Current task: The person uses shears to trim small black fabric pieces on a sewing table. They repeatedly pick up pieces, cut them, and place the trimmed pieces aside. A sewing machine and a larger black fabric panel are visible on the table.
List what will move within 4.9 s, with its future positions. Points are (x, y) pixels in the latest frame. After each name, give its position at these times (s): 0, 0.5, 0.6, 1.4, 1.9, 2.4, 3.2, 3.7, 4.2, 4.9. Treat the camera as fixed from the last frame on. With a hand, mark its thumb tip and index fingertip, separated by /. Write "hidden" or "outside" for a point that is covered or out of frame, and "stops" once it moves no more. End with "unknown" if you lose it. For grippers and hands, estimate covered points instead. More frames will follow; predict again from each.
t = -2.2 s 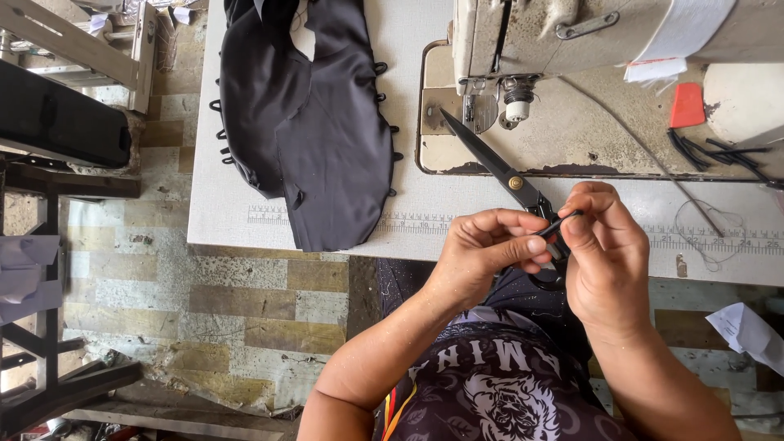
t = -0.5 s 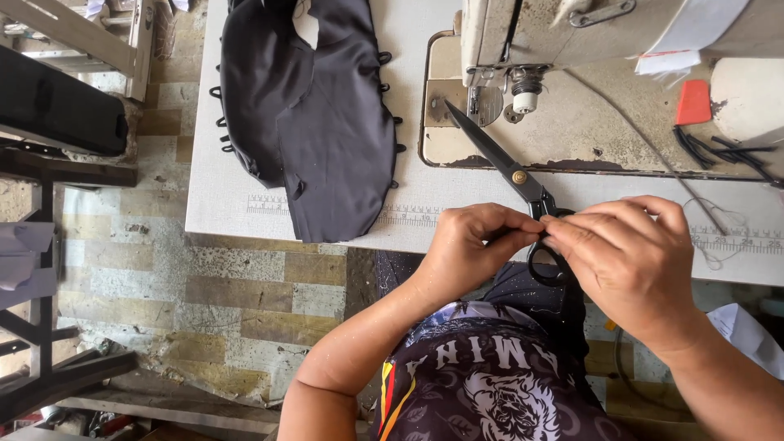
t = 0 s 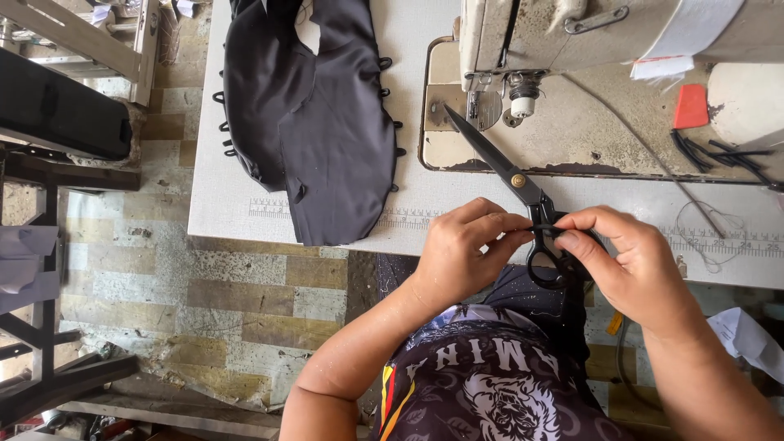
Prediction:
bundle of black fabric cord: (544, 229) (549, 226) (550, 225) (525, 217) (535, 219) (563, 214) (571, 252) (558, 243) (552, 237) (541, 248)
left hand: (531, 233)/(527, 224) (544, 237)/(536, 226) (548, 236)/(536, 221) (528, 216)/(531, 209) (533, 228)/(539, 210) (537, 247)/(535, 235) (544, 238)/(544, 244) (540, 245)/(558, 243) (553, 245)/(563, 239) (545, 259)/(550, 265)
right hand: (562, 237)/(556, 231) (551, 237)/(543, 230) (545, 236)/(536, 232) (535, 251)/(527, 220) (531, 239)/(531, 236) (561, 216)/(551, 213) (568, 254)/(568, 254) (563, 260)/(554, 266) (554, 246)/(544, 254) (549, 273)/(539, 237)

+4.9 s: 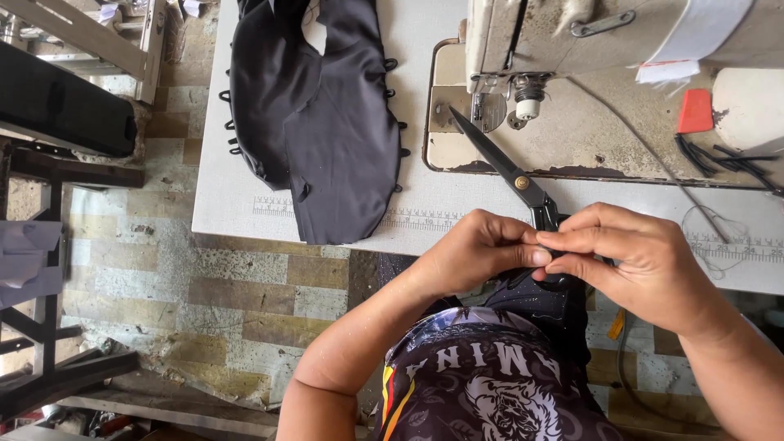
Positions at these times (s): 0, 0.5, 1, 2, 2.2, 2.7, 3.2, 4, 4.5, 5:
large black tailor's shears: (522, 183) (522, 183) (522, 183) (536, 294) (526, 287) (523, 282) (525, 284) (524, 289) (515, 283) (502, 279)
bundle of black fabric cord: (544, 249) (547, 237) (523, 214) (450, 165) (456, 170) (453, 177) (451, 179) (448, 188) (460, 205) (463, 223)
left hand: (548, 259)/(553, 265) (542, 246)/(568, 218) (509, 226)/(505, 233) (439, 181)/(446, 183) (442, 185)/(449, 185) (446, 190)/(441, 187) (441, 192)/(438, 188) (440, 198)/(436, 196) (453, 213)/(446, 210) (438, 218)/(444, 218)
right hand: (551, 273)/(542, 237) (554, 233)/(557, 228) (571, 239)/(577, 207) (579, 342)/(549, 289) (613, 364)/(540, 284) (611, 360)/(541, 284) (616, 362)/(542, 285) (617, 355)/(540, 290) (631, 353)/(519, 279) (608, 341)/(515, 281)

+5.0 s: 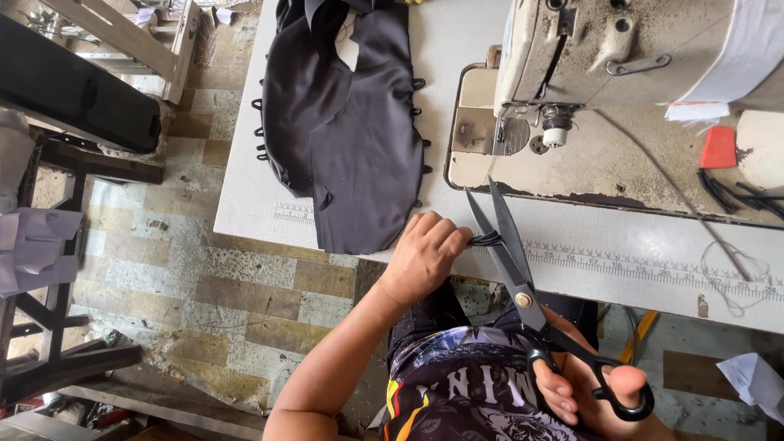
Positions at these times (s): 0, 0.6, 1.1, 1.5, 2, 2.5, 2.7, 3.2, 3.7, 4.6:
large black tailor's shears: (523, 299) (608, 250) (605, 252) (524, 307) (504, 280) (522, 292) (612, 256) (623, 185) stops
bundle of black fabric cord: (484, 240) (453, 198) (444, 190) (435, 187) (444, 193) (423, 191) (417, 188) (457, 193) (496, 202) (540, 242)
thin black fabric strip: hidden hidden hidden hidden hidden hidden hidden (516, 207) (641, 147) (634, 159)
left hand: (459, 233)/(465, 234) (459, 210)/(473, 225) (445, 197)/(464, 201) (443, 192)/(460, 188) (455, 205)/(474, 205) (429, 199)/(449, 192) (418, 195)/(435, 195) (458, 201)/(474, 206) (499, 215)/(515, 232) (507, 237)/(513, 241)
right hand: (629, 370)/(533, 302) (618, 348)/(633, 276) (630, 340)/(624, 265) (610, 373)/(537, 307) (572, 353)/(515, 288) (567, 377)/(548, 306) (615, 347)/(638, 299) (575, 246)/(571, 217) (650, 181)/(651, 166) (550, 251)/(547, 231)

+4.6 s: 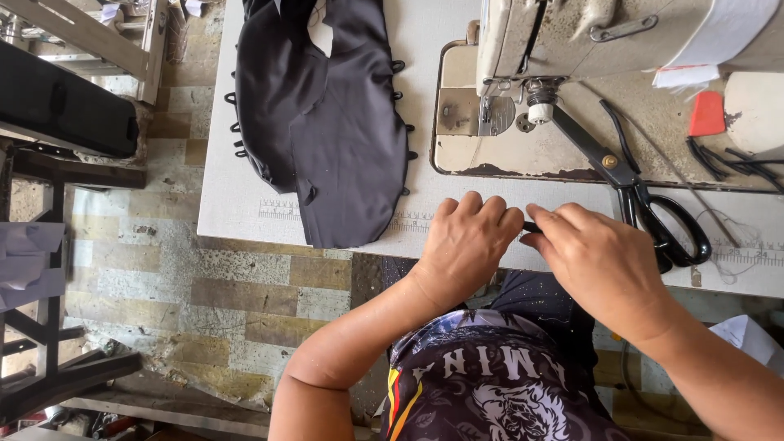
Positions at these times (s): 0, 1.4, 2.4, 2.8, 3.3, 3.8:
large black tailor's shears: (609, 162) (609, 162) (547, 296) (531, 284) (526, 277) (534, 281)
bundle of black fabric cord: (529, 227) (498, 205) (451, 180) (457, 189) (472, 197) (478, 203)
left hand: (496, 224)/(502, 228) (497, 214)/(510, 217) (449, 188)/(465, 192) (451, 198)/(455, 206) (456, 206)/(464, 198) (458, 204)/(464, 199)
right hand: (539, 236)/(535, 215) (604, 239)/(606, 214) (615, 366)/(560, 293) (604, 358)/(546, 284) (628, 351)/(541, 282) (625, 358)/(547, 286)

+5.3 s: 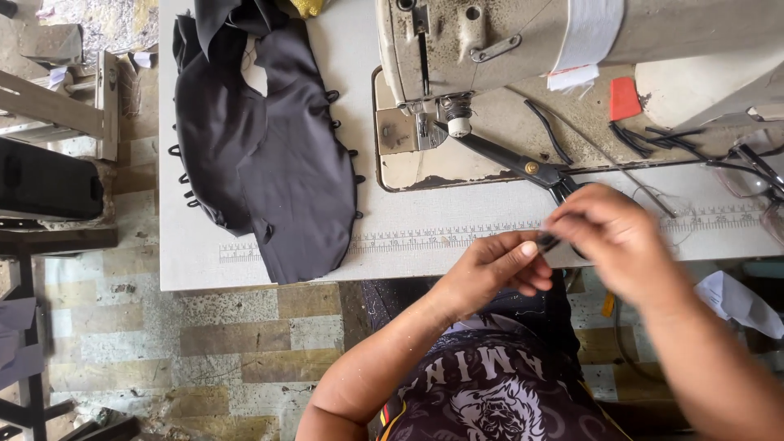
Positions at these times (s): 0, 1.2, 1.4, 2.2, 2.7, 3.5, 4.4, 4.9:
bundle of black fabric cord: (548, 240) (610, 146) (618, 133) (659, 139) stops
thin black fabric strip: (549, 131) (497, 225) (501, 229) (507, 224) (494, 216) (470, 217) (497, 245) (501, 223)
left hand: (531, 249)/(544, 255) (495, 213)/(494, 205) (493, 213)/(503, 215) (499, 216)/(497, 213) (485, 212)/(483, 207) (462, 203)/(456, 210) (501, 237)/(510, 239) (483, 231)/(488, 222)
right hand: (558, 227)/(552, 220) (613, 162)/(613, 155) (629, 141)/(632, 137) (586, 172)/(586, 178) (521, 203)/(523, 200) (608, 153)/(613, 145) (507, 232)/(499, 217) (520, 228)/(521, 217)

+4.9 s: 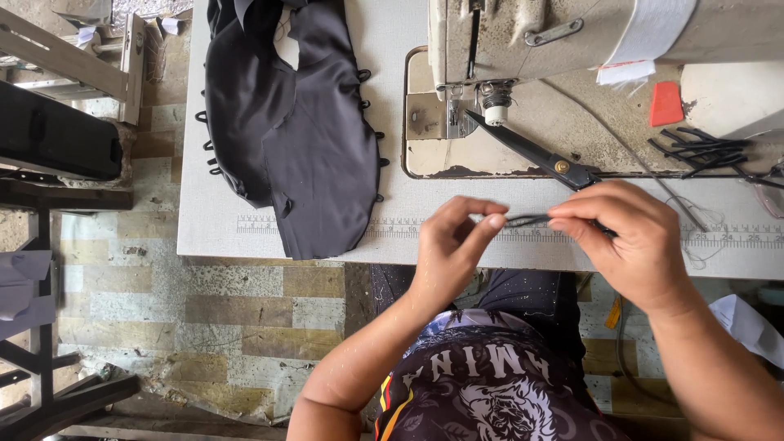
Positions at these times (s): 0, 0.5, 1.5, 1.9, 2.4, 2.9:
large black tailor's shears: (561, 167) (561, 167) (570, 254) (554, 260) (549, 264) (537, 266)
thin black fabric strip: (527, 220) (506, 220) (458, 200) (454, 216) (471, 217) hidden
left hand: (509, 227)/(514, 218) (508, 224)/(521, 216) (452, 222)/(457, 220) (441, 234)/(454, 224) (446, 245)/(461, 234) (455, 253)/(447, 267)
right hand: (548, 227)/(551, 216) (523, 258)/(524, 257) (607, 346)/(607, 263) (591, 350)/(589, 265) (581, 349)/(582, 271) (572, 332)/(570, 278)

